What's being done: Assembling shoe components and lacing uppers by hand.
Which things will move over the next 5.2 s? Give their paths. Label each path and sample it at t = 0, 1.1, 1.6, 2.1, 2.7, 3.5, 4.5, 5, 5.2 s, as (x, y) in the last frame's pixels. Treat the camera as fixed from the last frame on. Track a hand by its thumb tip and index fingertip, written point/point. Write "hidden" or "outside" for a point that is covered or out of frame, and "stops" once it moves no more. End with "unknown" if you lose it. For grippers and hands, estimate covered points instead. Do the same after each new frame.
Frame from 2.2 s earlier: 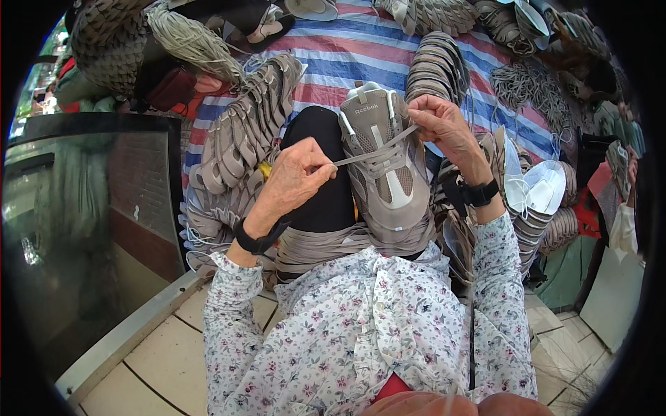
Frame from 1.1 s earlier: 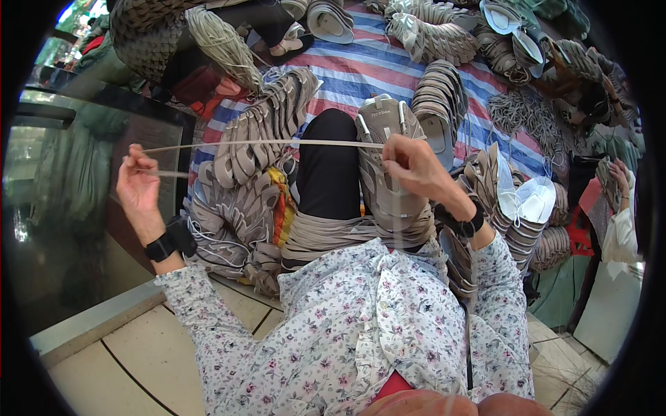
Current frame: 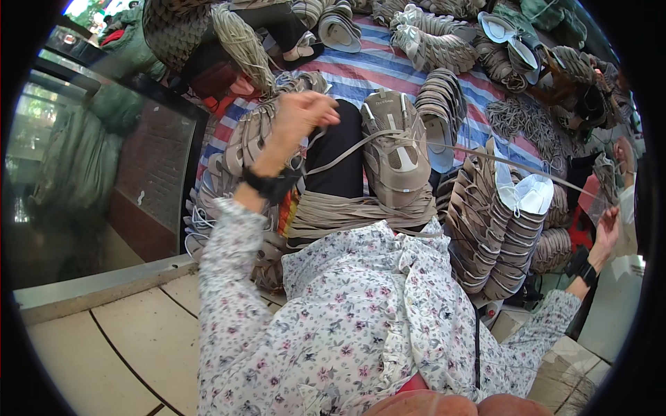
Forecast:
grey-brown sneaker upper: (395, 151) (400, 150) (403, 150) (403, 151) (407, 158) (406, 156) (407, 148) (406, 145) (427, 150)
flat grey shoelace: (393, 135) (397, 142) (399, 143) (398, 143) (389, 150) (381, 149) (404, 143) (403, 139) (428, 141)
left hand: (331, 100)/(336, 104) (377, 139)/(366, 138) (376, 136)/(368, 140) (376, 133)/(369, 135) (376, 146)/(374, 154) (372, 140)/(371, 138) (379, 147)/(381, 163) (374, 154)/(372, 153) (363, 159)/(364, 155)
right hand: (616, 212)/(615, 207) (433, 133)/(431, 131) (420, 132)/(416, 130) (416, 130)/(417, 124) (394, 135)/(388, 131) (391, 140)/(384, 130) (452, 83)/(447, 86) (525, 56)/(520, 55) (516, 23)/(509, 21)

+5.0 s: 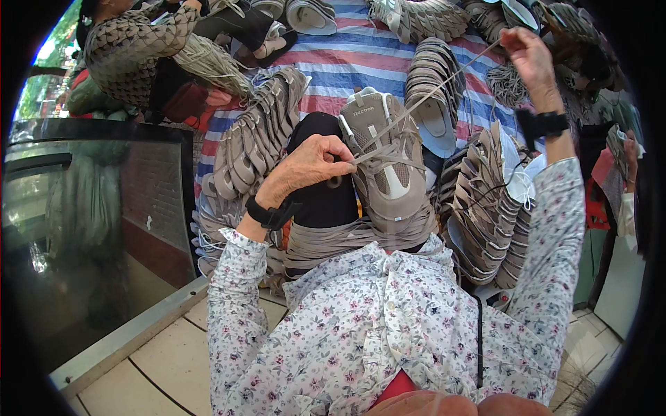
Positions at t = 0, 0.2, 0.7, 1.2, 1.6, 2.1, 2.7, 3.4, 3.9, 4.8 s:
grey-brown sneaker upper: (386, 158) (408, 160) (395, 164) (387, 167) (382, 168) (379, 163) (387, 167) (394, 164) stops
flat grey shoelace: (387, 144) (415, 140) (400, 133) (401, 145) (395, 146) (374, 141) (375, 144) (360, 144) (359, 154) (380, 151)
left hand: (355, 168)/(354, 165) (345, 173)/(346, 167) (387, 150)/(396, 141) (388, 137)/(393, 128) (386, 142)/(386, 140) (343, 126)/(342, 129) (331, 142)/(333, 142) (254, 154)/(258, 151) (151, 222)/(152, 220) (351, 152)/(349, 152)
right hand: (522, 29)/(516, 29) outside (453, 90)/(449, 85) (408, 146)/(407, 147) (400, 145)/(402, 145) (391, 164)/(392, 153) (394, 162)/(395, 159) (407, 155)/(412, 158) (416, 142)/(414, 145) (396, 122)/(398, 125)

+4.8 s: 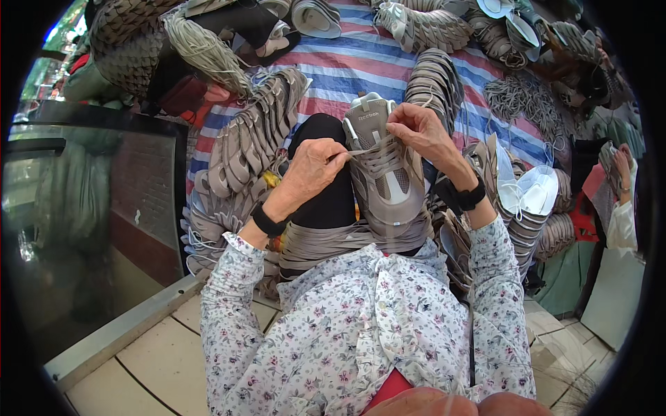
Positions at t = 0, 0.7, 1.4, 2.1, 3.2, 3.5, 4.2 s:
flat grey shoelace: (375, 152) (369, 140) (319, 135) (336, 139) (375, 138) (375, 143) (377, 149)
left hand: (347, 153)/(345, 152) (244, 120)/(250, 126) (107, 171)/(110, 161) (77, 227)/(76, 214) (340, 138)/(345, 137) (346, 143)/(350, 139) (349, 149)/(347, 149)
right hand: (391, 125)/(392, 127) (410, 136)/(406, 129) (393, 144)/(394, 139) (487, 83)/(474, 71) (550, 178)/(550, 169) (429, 135)/(425, 135) (403, 134)/(401, 135)

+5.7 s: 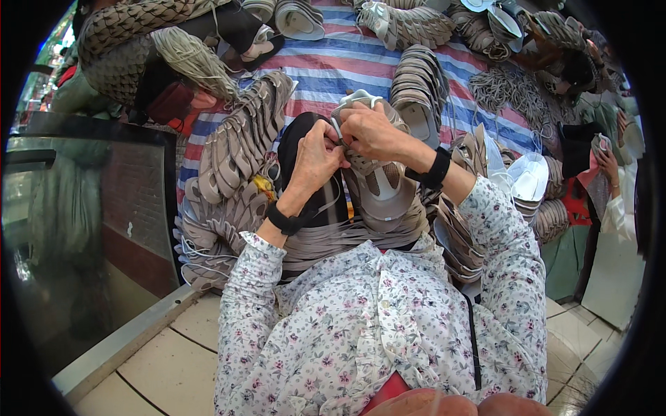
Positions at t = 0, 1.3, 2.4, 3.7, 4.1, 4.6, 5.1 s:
flat grey shoelace: (362, 159) (376, 151) (367, 139) (347, 142) (347, 141) (367, 149) (366, 151)
left hand: (342, 145)/(336, 139) (371, 132)/(374, 127) (259, 106)/(255, 107) (185, 165)/(184, 165) (130, 184)/(129, 183) (332, 148)/(327, 137) (348, 141)/(344, 141)
right hand: (357, 147)/(352, 143) (385, 132)/(386, 134) (426, 95)/(425, 96) (390, 148)/(397, 157) (394, 147)/(393, 143) (385, 131)/(386, 127) (379, 126)/(382, 127)

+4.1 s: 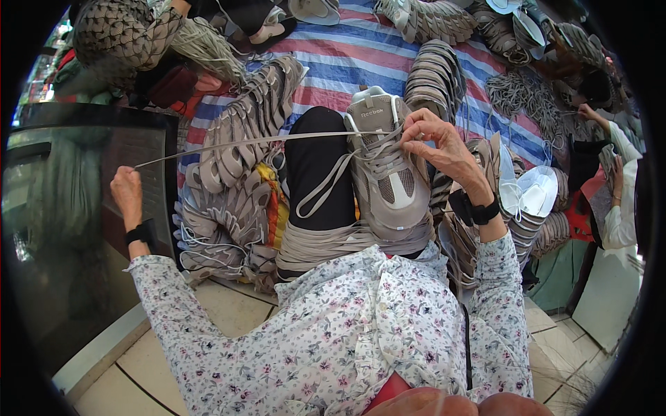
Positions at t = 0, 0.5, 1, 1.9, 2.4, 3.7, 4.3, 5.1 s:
grey-brown sneaker upper: (388, 164) (388, 166) (383, 164) (383, 163) (383, 163) (386, 158) (385, 151) (385, 151)
flat grey shoelace: (359, 137) (380, 149) (379, 151) (381, 141) (385, 138) (354, 143) (369, 145) (373, 153)
left hand: (131, 170)/(130, 169) (343, 146)/(338, 134) (360, 139)/(356, 139) (364, 145)/(361, 153) (349, 162)/(353, 156) (231, 166)/(240, 161) (150, 196)/(157, 188) (109, 217)/(110, 205)
right hand: (407, 148)/(406, 144) (400, 131)/(401, 128) (394, 125)/(397, 126) (413, 109)/(410, 110) (536, 74)/(542, 87) (393, 130)/(391, 127) (525, 86)/(515, 67) (580, 124)/(577, 117)

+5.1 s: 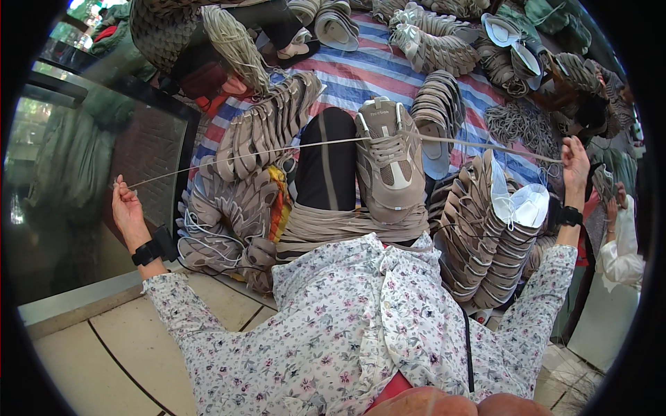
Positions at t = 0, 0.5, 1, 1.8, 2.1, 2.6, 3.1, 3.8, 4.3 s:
flat grey shoelace: (383, 141) (362, 142) (362, 146) (363, 149) (364, 147) (362, 145) (345, 148) (361, 151) (375, 147)
left hand: (116, 184)/(119, 174) (117, 202)/(120, 195) (144, 201)/(149, 196) (188, 211)/(191, 207) (205, 211)/(209, 207) (225, 221)/(230, 219) (246, 198)/(252, 195) (340, 148)/(346, 154) (343, 132)/(349, 135)
right hand: (574, 138)/(571, 133) (415, 128)/(412, 129) (408, 133)/(411, 133) (403, 131)/(403, 133) (396, 130)/(396, 133) (398, 130)/(398, 128) (386, 140)/(379, 132) (377, 164)/(364, 146) (320, 261)/(323, 252)

